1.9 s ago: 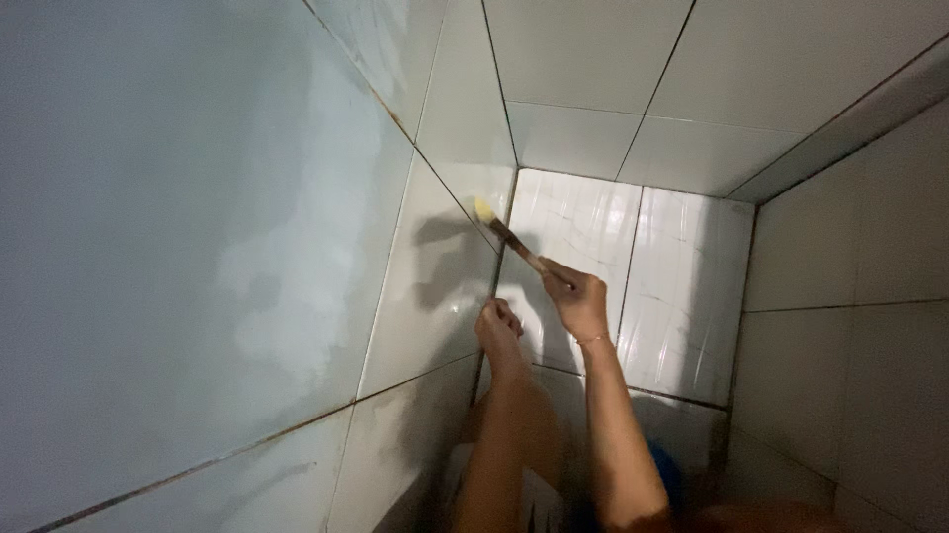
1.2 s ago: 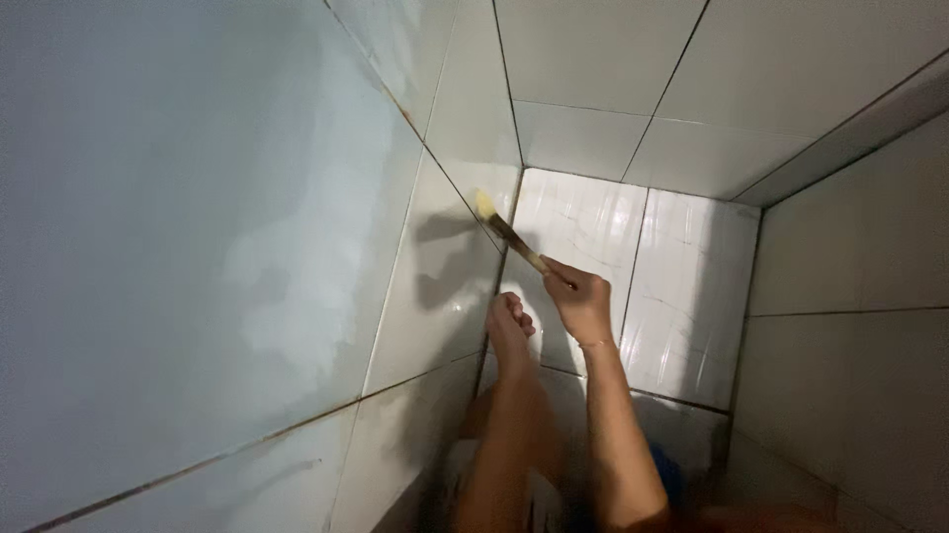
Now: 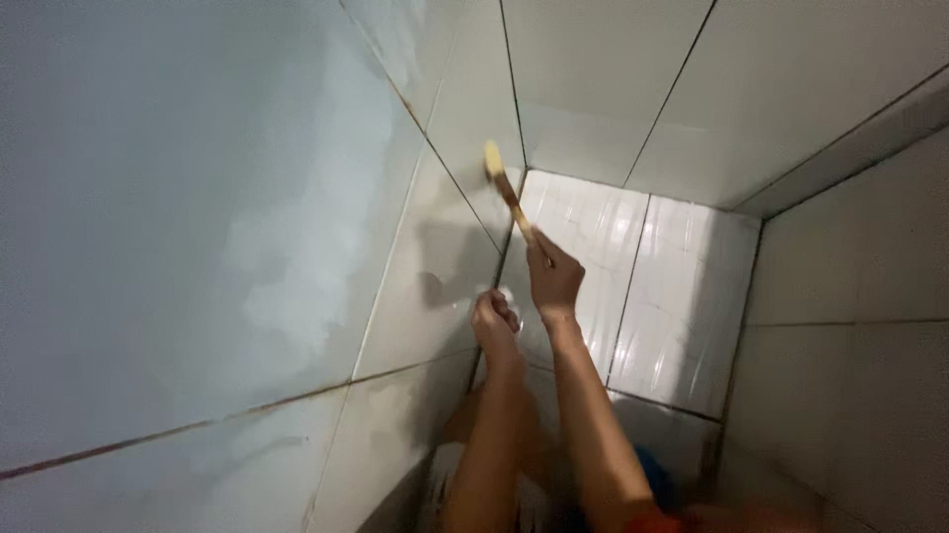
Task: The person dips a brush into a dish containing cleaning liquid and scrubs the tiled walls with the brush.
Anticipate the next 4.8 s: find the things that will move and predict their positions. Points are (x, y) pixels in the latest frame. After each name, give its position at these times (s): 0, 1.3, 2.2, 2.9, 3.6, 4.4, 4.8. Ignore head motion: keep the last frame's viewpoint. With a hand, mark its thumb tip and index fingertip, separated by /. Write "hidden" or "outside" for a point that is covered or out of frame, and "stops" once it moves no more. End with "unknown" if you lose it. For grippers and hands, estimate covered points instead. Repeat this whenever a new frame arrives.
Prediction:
wooden-handled paintbrush with yellow bristles: (509, 195) (508, 190) (510, 177) (517, 151) (514, 171) (520, 147) (522, 120)
left hand: (489, 298)/(503, 300) (488, 282)/(508, 291) (491, 277)/(511, 281) (487, 277)/(508, 279) stops
right hand: (532, 244)/(536, 231) (535, 238)/(535, 225) (526, 219)/(531, 208) (538, 187)/(535, 180) (539, 203)/(534, 187) (542, 185)/(537, 177) (543, 174)/(540, 156)

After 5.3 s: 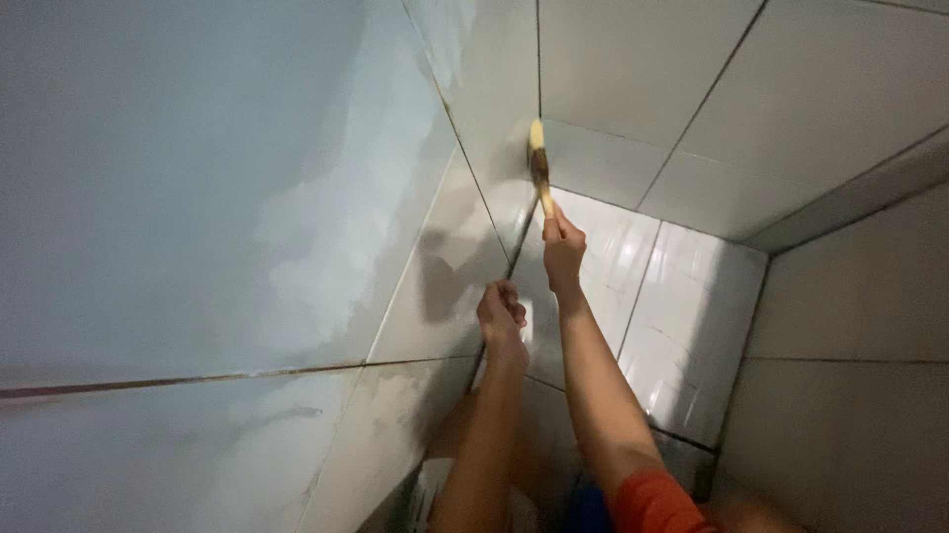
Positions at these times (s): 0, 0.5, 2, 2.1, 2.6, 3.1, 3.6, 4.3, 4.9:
wooden-handled paintbrush with yellow bristles: (541, 170) (533, 232) (531, 213) (528, 224) (524, 264) (519, 257) (511, 272) (519, 260) (536, 225)
left hand: (492, 290)/(515, 295) (500, 288)/(519, 295) (500, 292)/(516, 300) (495, 293)/(515, 300) (495, 298)/(513, 304) (496, 296)/(515, 302) (499, 298)/(504, 312) (490, 300)/(503, 307) (503, 308)/(510, 315)
right hand: (551, 218)/(551, 201) (544, 245)/(537, 258) (537, 262)/(542, 252) (534, 262)/(537, 247) (534, 290)/(539, 285) (530, 300)/(527, 286) (525, 309)/(522, 302) (527, 300)/(524, 311) (545, 245)/(541, 249)

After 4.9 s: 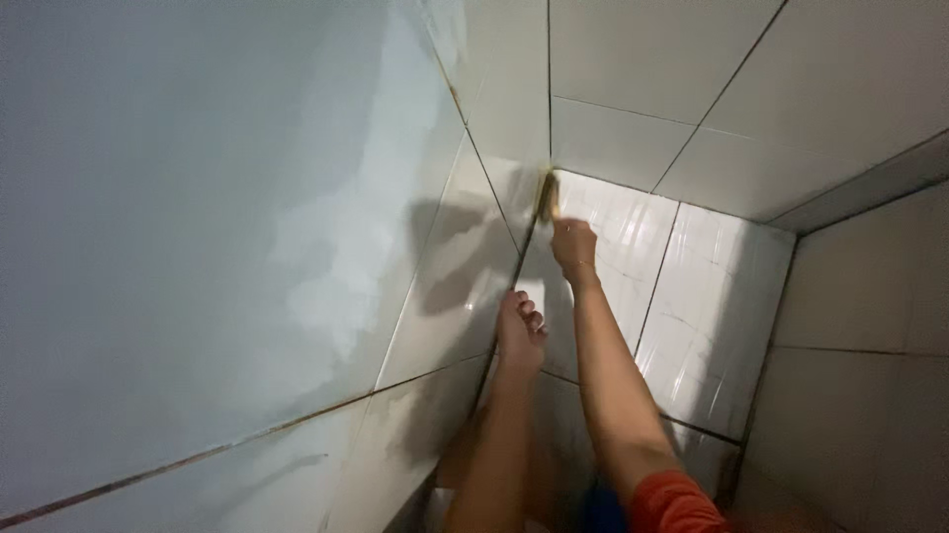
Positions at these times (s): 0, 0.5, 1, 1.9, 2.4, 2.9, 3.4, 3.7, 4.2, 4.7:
wooden-handled paintbrush with yellow bristles: (549, 198) (547, 212) (566, 189) (540, 255) (572, 195) (543, 196) (533, 215) (535, 229) (535, 213) (535, 218)
right hand: (560, 220)/(555, 223) (568, 239)/(555, 233) (581, 210)/(577, 227) (559, 254)/(573, 268) (575, 223)/(572, 219) (556, 243)/(560, 221) (552, 258)/(553, 242) (554, 262)/(554, 251) (565, 254)/(563, 239) (559, 254)/(560, 238)

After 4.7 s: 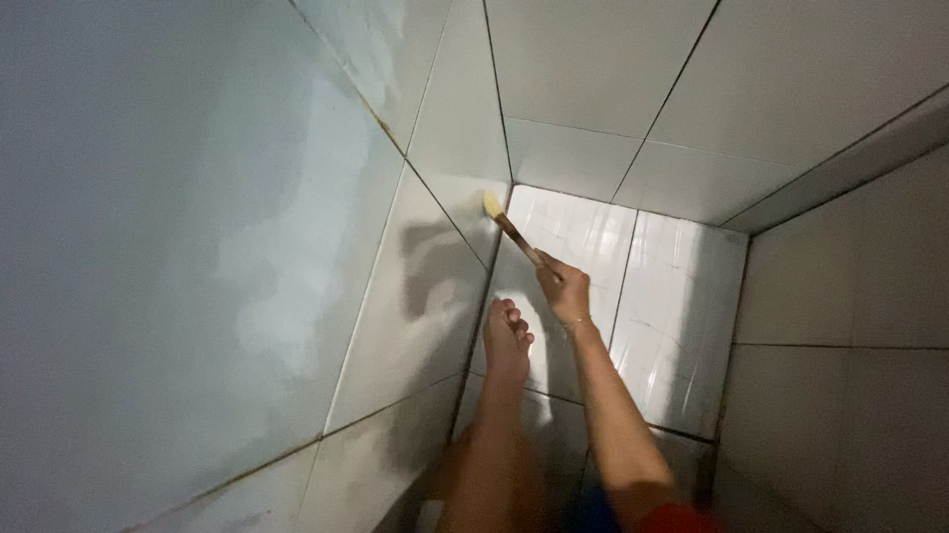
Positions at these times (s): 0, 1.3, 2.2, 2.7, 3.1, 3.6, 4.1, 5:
wooden-handled paintbrush with yellow bristles: (510, 230) (526, 228) (507, 230) (509, 230) (511, 219) (511, 254) (496, 278) (504, 255)
right hand: (536, 263)/(536, 248) (547, 264)/(526, 271) (531, 262)/(515, 270) (531, 266)/(513, 274) (529, 257)/(513, 264) (529, 284)/(521, 292) (506, 319)/(499, 319) (513, 288)/(505, 301)

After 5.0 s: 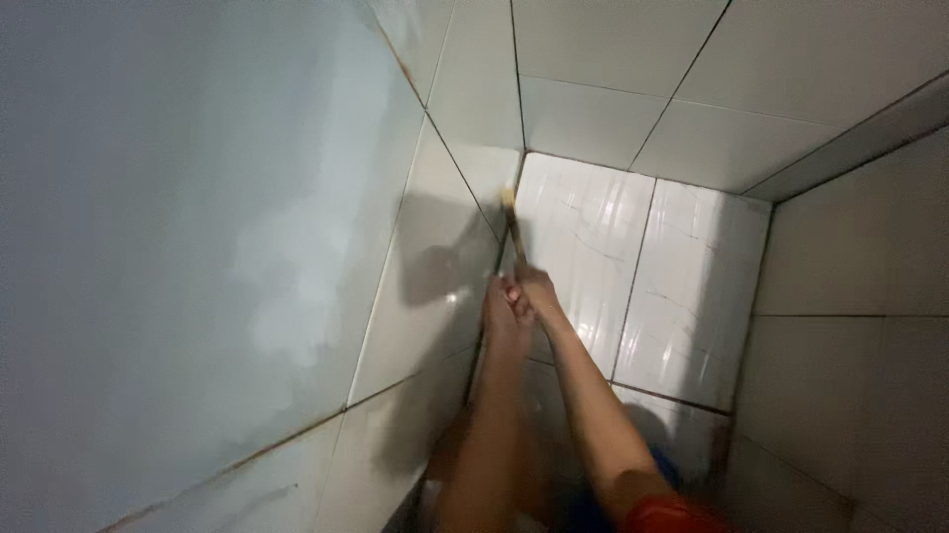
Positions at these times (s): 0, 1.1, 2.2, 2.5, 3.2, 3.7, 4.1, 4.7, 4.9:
wooden-handled paintbrush with yellow bristles: (513, 228) (505, 231) (449, 109) (426, 171) (403, 212) (428, 238) (433, 233) (458, 215) (437, 223)
left hand: (495, 277)/(511, 281) (475, 272)/(490, 282) (505, 253)/(520, 270) (513, 268)/(531, 281) (415, 456)/(472, 483) (406, 451)/(452, 482) (397, 471)/(437, 502) (376, 473)/(434, 515) (387, 480)/(433, 504)
right hand: (522, 262)/(513, 276) (486, 283)/(495, 288) (473, 214)/(487, 243) (453, 257)/(465, 293) (444, 339)/(445, 391) (459, 324)/(458, 372) (467, 331)/(467, 381) (500, 287)/(510, 339) (496, 331)/(503, 375)

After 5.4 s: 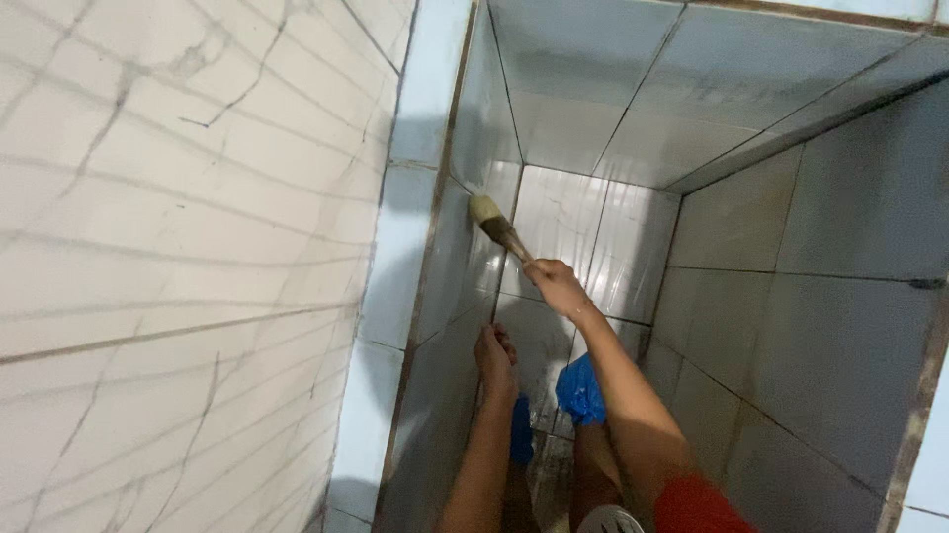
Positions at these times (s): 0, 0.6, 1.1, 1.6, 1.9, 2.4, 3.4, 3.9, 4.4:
wooden-handled paintbrush with yellow bristles: (501, 231) (506, 230) (520, 211) (521, 211) (525, 215) (521, 197) (497, 230) (647, 316) outside
left hand: (486, 323)/(503, 331) (489, 324)/(508, 332) (491, 327)/(511, 334) (500, 325)/(519, 332) (502, 326)/(518, 334) (504, 325)/(519, 332) (496, 327)/(516, 328) (531, 377)/(543, 381) (733, 436)/(731, 447)
right hand: (530, 266)/(532, 280) (543, 257)/(538, 253) (560, 230)/(557, 224) (559, 231)/(556, 226) (553, 232)/(556, 235) (560, 233)/(557, 227) (520, 264)/(522, 269) (663, 347)/(665, 356) outside

